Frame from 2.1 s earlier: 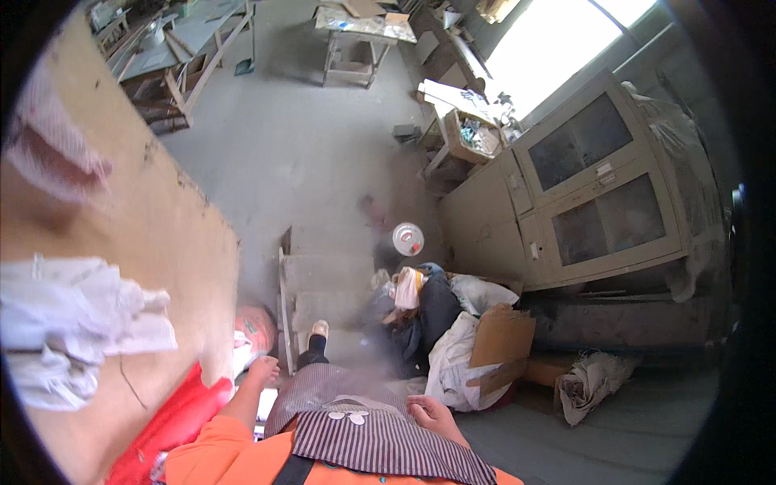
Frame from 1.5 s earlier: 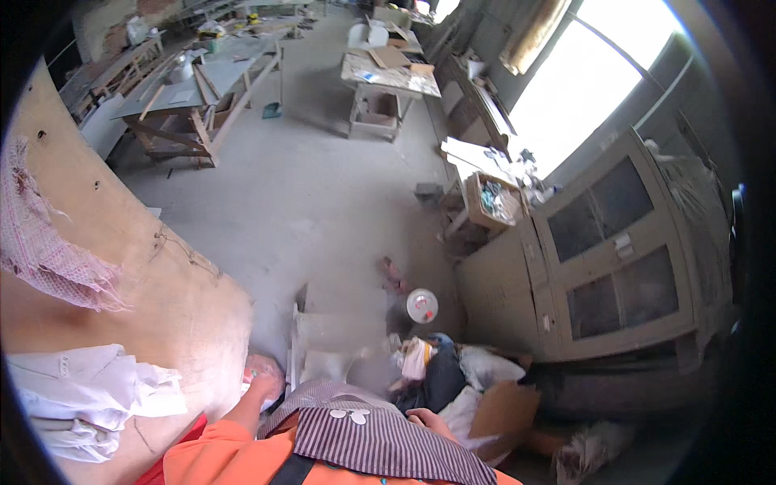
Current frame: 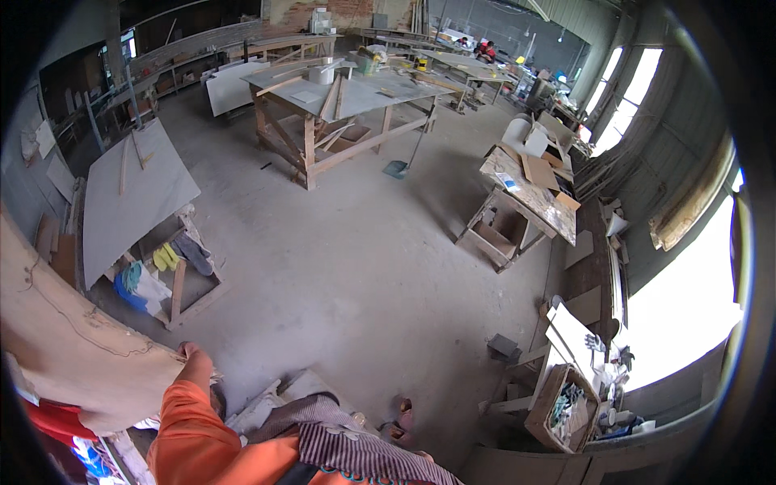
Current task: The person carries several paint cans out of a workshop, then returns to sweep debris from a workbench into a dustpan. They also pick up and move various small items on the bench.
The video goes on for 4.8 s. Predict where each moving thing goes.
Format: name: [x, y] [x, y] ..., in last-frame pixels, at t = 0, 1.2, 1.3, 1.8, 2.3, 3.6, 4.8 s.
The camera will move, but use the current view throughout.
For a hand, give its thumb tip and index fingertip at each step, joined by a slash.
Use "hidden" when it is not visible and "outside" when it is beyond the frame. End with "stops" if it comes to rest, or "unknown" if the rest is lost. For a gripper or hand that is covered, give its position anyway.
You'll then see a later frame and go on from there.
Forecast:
small grinder with white disc: hidden hidden hidden hidden hidden [404, 88] [387, 83]
left hand: [199, 368]/[196, 363] [268, 382]/[267, 385] [265, 348]/[264, 351] [320, 269]/[318, 276] [369, 173]/[367, 176] [407, 88]/[401, 88] [391, 84]/[383, 83]
right hand: [408, 453]/[407, 456] [414, 346]/[412, 350] [413, 349]/[414, 349] [438, 280]/[438, 284] [447, 236]/[450, 238] [476, 130]/[477, 134] [448, 87]/[443, 84]

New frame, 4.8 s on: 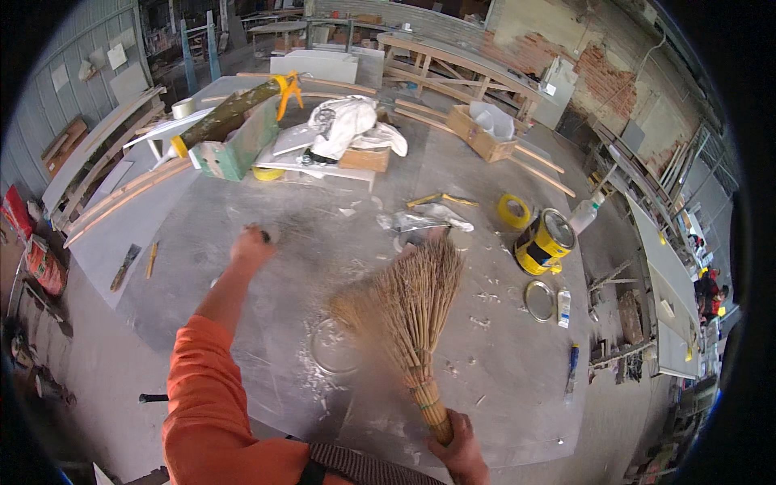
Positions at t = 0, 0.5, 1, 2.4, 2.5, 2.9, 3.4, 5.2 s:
straw hand broom: [412, 339] [268, 244] [313, 284] [304, 293] [293, 276] [288, 229] [295, 257] [483, 165]
small grinder with white disc: [261, 234] [197, 273] [204, 262] [197, 274] [203, 271] [204, 282] [198, 280] [201, 266]
left hand: [278, 246]/[257, 224] [208, 283]/[189, 261] [212, 271]/[198, 250] [204, 286]/[193, 262] [210, 283]/[199, 259] [213, 293]/[200, 269] [206, 292]/[194, 268] [368, 200]/[363, 183]
right hand: [428, 437]/[445, 408] [312, 295]/[304, 267] [358, 358]/[368, 321] [349, 377]/[357, 338] [342, 354]/[345, 316] [316, 282]/[318, 250] [339, 326]/[345, 291] [503, 273]/[516, 262]

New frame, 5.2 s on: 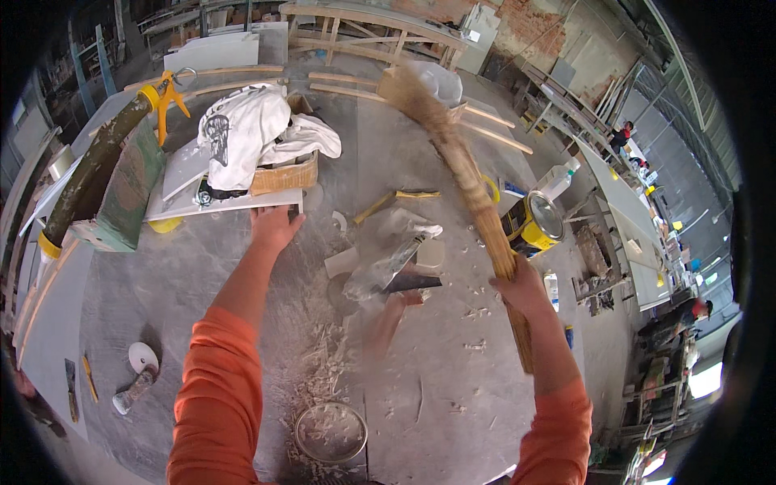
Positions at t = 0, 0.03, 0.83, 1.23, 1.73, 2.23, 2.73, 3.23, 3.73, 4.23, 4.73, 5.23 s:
straw hand broom: [455, 155] [450, 158] [467, 258] [424, 260] [506, 318] [527, 341] [532, 367] [548, 397] [571, 370] [298, 371] [316, 364] [354, 448]
beige square block: [430, 255] [430, 255] [430, 255] [430, 255] [430, 255] [430, 255] [430, 255] [455, 323] [294, 293] [174, 421] [171, 390] [188, 300]
white squeeze tube: hidden hidden hidden hidden hidden [277, 271] [380, 427] stops
silver foil tube with black nozzle: [386, 276] [386, 276] [386, 276] [386, 276] [386, 276] [386, 276] [386, 276] [386, 276] [386, 276] [386, 276] [386, 276] [442, 407]
crumpled clear plastic wrapper: [404, 227] [404, 227] [404, 227] [404, 227] [404, 227] [404, 227] [404, 227] [404, 227] [404, 227] [404, 227] [404, 227] [445, 337]
left hand: [300, 219]/[287, 196] [299, 219]/[287, 197] [286, 213]/[275, 194] [269, 240]/[256, 214] [283, 203]/[272, 185] [244, 290]/[243, 279] [380, 358]/[382, 336] [457, 338]/[466, 311] [311, 321]/[282, 291] [188, 437]/[159, 413] [178, 411]/[151, 382] [193, 314]/[171, 294]
right hand: [496, 291]/[507, 270] [488, 278]/[503, 255] [508, 359]/[528, 310] [459, 355]/[472, 304] [506, 438]/[533, 397] [505, 449]/[533, 414] [500, 465]/[523, 439] [506, 479]/[531, 460] [532, 482]/[527, 451] [377, 425]/[366, 382] [372, 423]/[368, 377] outside/[432, 475]

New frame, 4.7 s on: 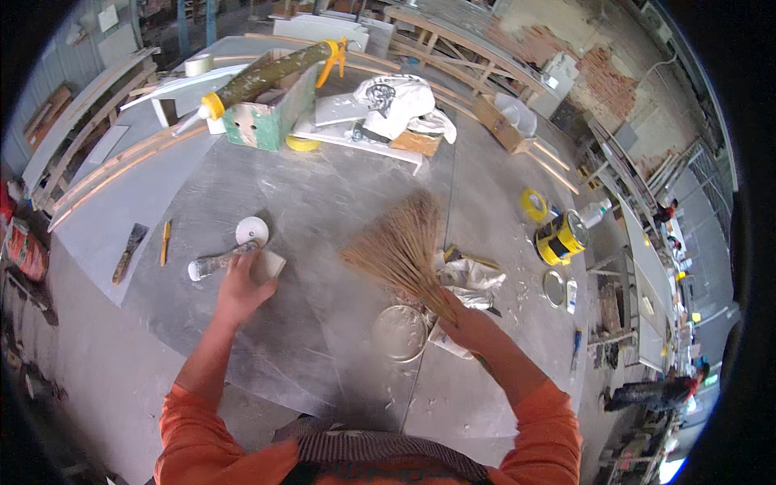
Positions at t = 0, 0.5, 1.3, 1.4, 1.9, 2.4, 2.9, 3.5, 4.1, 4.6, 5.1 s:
straw hand broom: [412, 267] [430, 330] [496, 373] [503, 366] [375, 298] [475, 380] [491, 407] [581, 361] [595, 391] [563, 443] [550, 433]
teal long-handled dustpan: hidden hidden [263, 385] [263, 385] [263, 385] [254, 380] [317, 419] [503, 473] [548, 462] [556, 463] outside
beige square block: [269, 264] [296, 209] stops
silver foil tube with black nozzle: [470, 299] [490, 325] [514, 314] stops
crumpled clear plastic wrapper: [473, 274] [494, 286] [499, 287] stops
left hand: [272, 281]/[256, 251] [300, 219]/[285, 199] [258, 406]/[255, 396] [258, 430]/[258, 426] [204, 398]/[176, 393] [205, 374]/[202, 373] [221, 398]/[224, 402] outside outside outside outside
right hand: [440, 324]/[446, 287] [479, 406]/[483, 364] [537, 409]/[532, 380] [541, 405]/[538, 376] [421, 335]/[414, 301] [517, 427]/[515, 395] [530, 429]/[524, 406] [579, 395]/[582, 372] [598, 421]/[605, 409] [576, 461]/[581, 449] [572, 447]/[575, 429]

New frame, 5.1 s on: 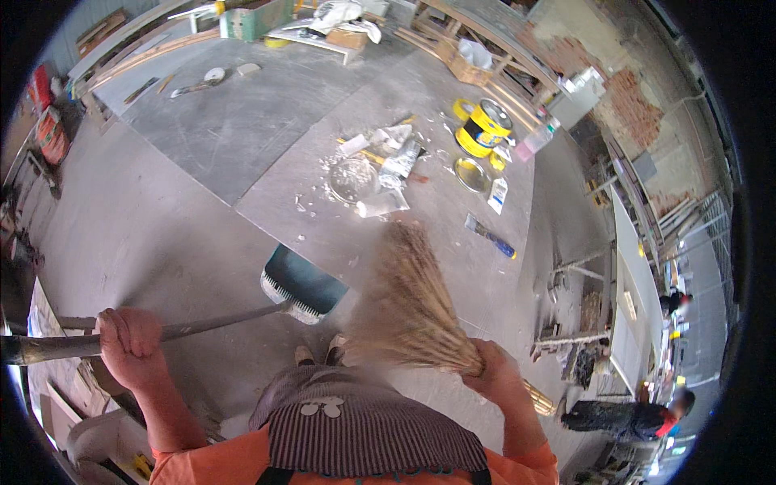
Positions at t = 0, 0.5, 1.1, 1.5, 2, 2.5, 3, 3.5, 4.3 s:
straw hand broom: [430, 330] [508, 215] [475, 244] [449, 286] [449, 246] [471, 208] [458, 151] [441, 174] [412, 239]
teal long-handled dustpan: [301, 286] [311, 324] [388, 298] [386, 295] [326, 320] [324, 307] [376, 282] [390, 294] [318, 323]
white squeeze tube: [382, 204] [382, 204] [375, 219] [327, 266] [288, 312] hidden hidden hidden hidden
silver foil tube with black nozzle: [400, 162] [400, 162] [400, 162] [352, 218] [316, 251] [275, 314] [287, 295] [288, 275] [274, 295]
round metal can lid: [353, 178] [353, 178] [353, 178] [353, 178] [353, 178] [353, 178] [353, 178] [353, 178] [291, 259]
crumpled clear plastic wrapper: [388, 137] [388, 137] [388, 137] [388, 137] [388, 137] [388, 137] [388, 137] [340, 150] [274, 215]
reddish-brown sandpaper strip: hidden hidden [384, 249] [311, 303] hidden hidden hidden hidden hidden
yellow stick: [370, 155] [370, 155] [370, 155] [370, 155] [370, 155] [370, 155] [370, 155] [309, 158] [299, 194]
thin yellow and black stick: [405, 121] [405, 121] [405, 121] [405, 121] [405, 121] [405, 121] [405, 121] [350, 128] hidden
small white rectangular scrap: [354, 145] [354, 145] [354, 145] [354, 145] [354, 145] [354, 145] [354, 145] [305, 148] hidden
left hand: [101, 314]/[124, 345] [51, 397]/[81, 420] unknown
right hand: [469, 376]/[474, 342] [507, 242]/[504, 248] [483, 274]/[479, 274] [469, 323]/[467, 311] [466, 290]/[465, 276] [477, 249]/[475, 239] [460, 161]/[461, 169] [448, 199]/[451, 198] [433, 278]/[435, 262]

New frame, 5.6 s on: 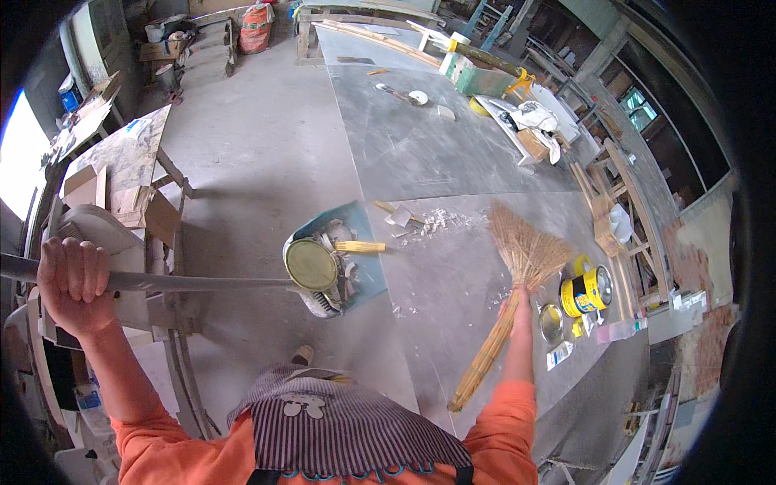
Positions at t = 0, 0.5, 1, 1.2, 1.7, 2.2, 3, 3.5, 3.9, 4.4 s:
straw hand broom: [523, 270] [445, 282] [476, 294] [445, 293] [420, 286] [485, 354] [456, 423] [447, 451] [542, 479] [551, 473]
teal long-handled dustpan: [333, 263] [337, 261] [326, 268] [331, 270] [341, 280] [359, 329] [365, 435] [376, 461] [374, 423] [354, 418]
round metal can lid: [312, 264] [319, 259] [303, 272] [307, 271] [309, 275] [312, 322] [324, 396] [346, 422] [353, 410] hidden
yellow stick: [360, 246] [369, 263] [344, 285] [349, 286] [352, 291] [359, 333] [366, 408] hidden hidden hidden
small white rectangular scrap: [401, 217] [352, 228] [333, 249] [337, 250] [339, 272] [340, 294] [349, 362] hidden hidden hidden
left hand: [46, 247]/[60, 284] [62, 223]/[72, 262] [65, 234]/[75, 268] [66, 230]/[75, 262] [74, 226]/[82, 256] [54, 331]/[72, 361] [112, 446]/[129, 458] [222, 439]/[219, 445] [313, 393]/[311, 394] [306, 409]/[304, 407]
right hand: [525, 284]/[512, 292] [450, 315]/[444, 324] [473, 317]/[466, 326] [455, 325]/[450, 334] [436, 319]/[432, 327] [480, 387]/[473, 388] [456, 459]/[445, 464] outside/[446, 478] outside outside

